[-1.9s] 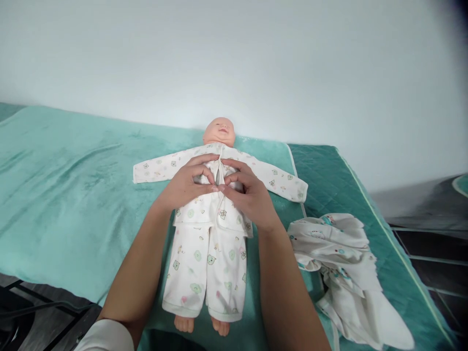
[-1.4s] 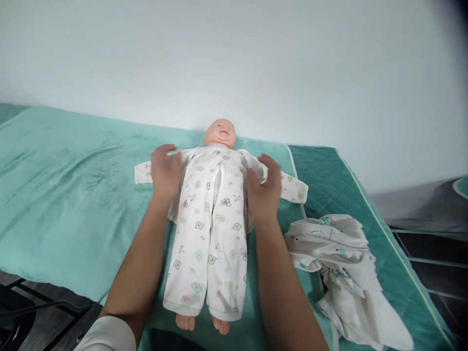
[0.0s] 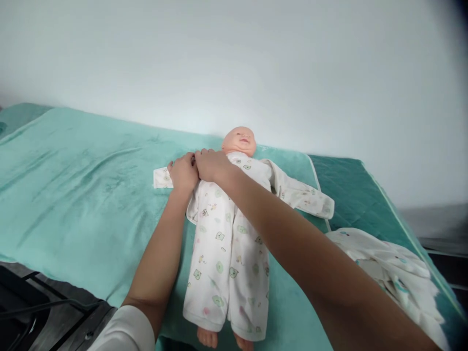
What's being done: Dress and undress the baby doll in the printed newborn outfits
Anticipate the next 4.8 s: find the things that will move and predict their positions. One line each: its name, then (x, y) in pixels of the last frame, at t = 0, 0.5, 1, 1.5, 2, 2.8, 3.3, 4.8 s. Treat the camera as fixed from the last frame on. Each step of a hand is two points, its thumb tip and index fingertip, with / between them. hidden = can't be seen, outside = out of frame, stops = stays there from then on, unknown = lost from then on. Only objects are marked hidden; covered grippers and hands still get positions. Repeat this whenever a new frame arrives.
baby doll: (233, 202) (240, 201) (240, 203) (233, 198) (235, 199) (224, 197) (214, 194) (228, 201)
white baby shirt with small pastel prints: (234, 189) (202, 195) (202, 202) (231, 190) (272, 200) (272, 198) (260, 200) (270, 203)
left hand: (194, 160)/(198, 159) (184, 164)/(188, 157) (191, 169)/(198, 155) (184, 168)/(188, 160) (202, 170)/(214, 156) (268, 181)/(269, 180) (248, 162)/(257, 158) (223, 184)/(214, 184)
right hand: (201, 168)/(198, 161) (213, 168)/(213, 164) (211, 167)/(211, 161) (250, 163)/(243, 157) (290, 182)/(286, 165) (289, 177)/(282, 178) (299, 180)/(295, 175) (237, 189)/(245, 174)

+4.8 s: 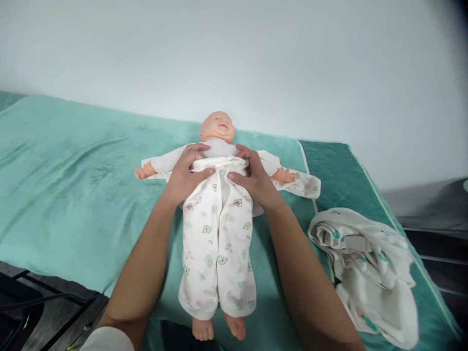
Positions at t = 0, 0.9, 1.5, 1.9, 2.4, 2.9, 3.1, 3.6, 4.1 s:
white baby pants with small pastel prints: (218, 234) (216, 245) (213, 262) (215, 274) (220, 287) (213, 262) (210, 268) (212, 282) (215, 281)
left hand: (213, 170)/(204, 170) (194, 178)/(195, 174) (186, 203)/(190, 199) (192, 231)/(191, 237) (206, 253)/(196, 243) (202, 217)/(197, 211) (197, 231)/(193, 225) (203, 310)/(202, 254) (204, 285)/(203, 236)
right hand: (227, 175)/(235, 159) (240, 186)/(246, 196) (234, 219)/(243, 231) (231, 236)/(240, 231) (237, 251)/(246, 253) (230, 229)/(235, 226) (229, 240)/(233, 235) (221, 325)/(229, 248) (217, 299)/(227, 258)

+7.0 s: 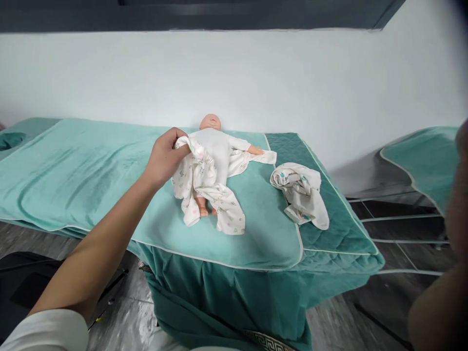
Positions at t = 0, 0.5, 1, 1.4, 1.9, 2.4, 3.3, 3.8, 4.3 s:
baby doll: (214, 152) (214, 152) (214, 152) (214, 152) (210, 153) (190, 144) (139, 141) stops
white baby shirt with small pastel prints: (238, 162) (238, 162) (238, 162) (238, 162) (238, 162) (238, 162) (216, 166) (226, 176) (189, 177)
white baby pants with small pastel prints: (203, 180) (205, 175) (207, 167) (199, 150) (159, 177) (159, 177) (159, 173) (199, 162) (180, 195)
left hand: (191, 148)/(187, 148) (199, 147)/(195, 151) (191, 133)/(189, 139) (192, 148)/(189, 144) (201, 167)/(197, 163) (177, 139)/(182, 145) (162, 182)/(157, 171) (206, 172)/(206, 164) (192, 190)/(181, 169)

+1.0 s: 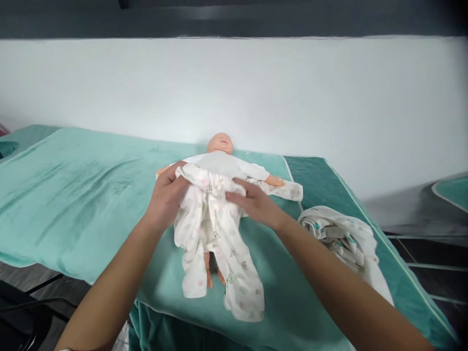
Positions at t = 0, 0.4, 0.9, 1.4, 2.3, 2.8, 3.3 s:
baby doll: (218, 170) (218, 170) (217, 180) (193, 168) (133, 163) stops
white baby shirt with small pastel prints: (267, 187) (267, 187) (267, 187) (267, 187) (224, 197) (259, 335) (165, 334)
white baby pants with small pastel prints: (214, 229) (203, 202) (146, 228) (146, 228) (147, 222) (198, 310) outside
left hand: (194, 173)/(191, 179) (194, 194)/(190, 181) (205, 212)/(201, 200) (176, 171)/(184, 174) (155, 218)/(150, 203) (212, 231)/(212, 219) (188, 275)/(173, 236)
right hand: (224, 196)/(231, 196) (217, 163)/(217, 152) (236, 177)/(244, 162) (201, 142)/(207, 139) (222, 175)/(227, 175) (235, 262)/(221, 269) (174, 256)/(169, 233)

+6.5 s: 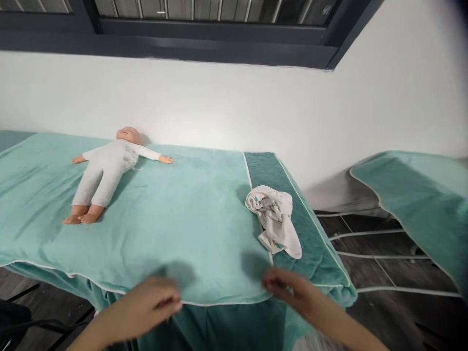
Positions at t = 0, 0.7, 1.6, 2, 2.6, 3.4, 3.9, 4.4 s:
white baby shirt with teal prints: (279, 224) (255, 199) (214, 188) (214, 192) (216, 192) (217, 183) (206, 203) (205, 197)
white baby pants with teal prints: (266, 205) (243, 187) (253, 178) (236, 183) (281, 211) (290, 215) stops
left hand: (181, 300)/(175, 312) (230, 185)/(228, 179) (193, 169)/(191, 175) (194, 170)/(193, 175) (198, 172)/(199, 177) (159, 165)/(163, 161) (190, 182)/(190, 177) (190, 181)/(188, 170)

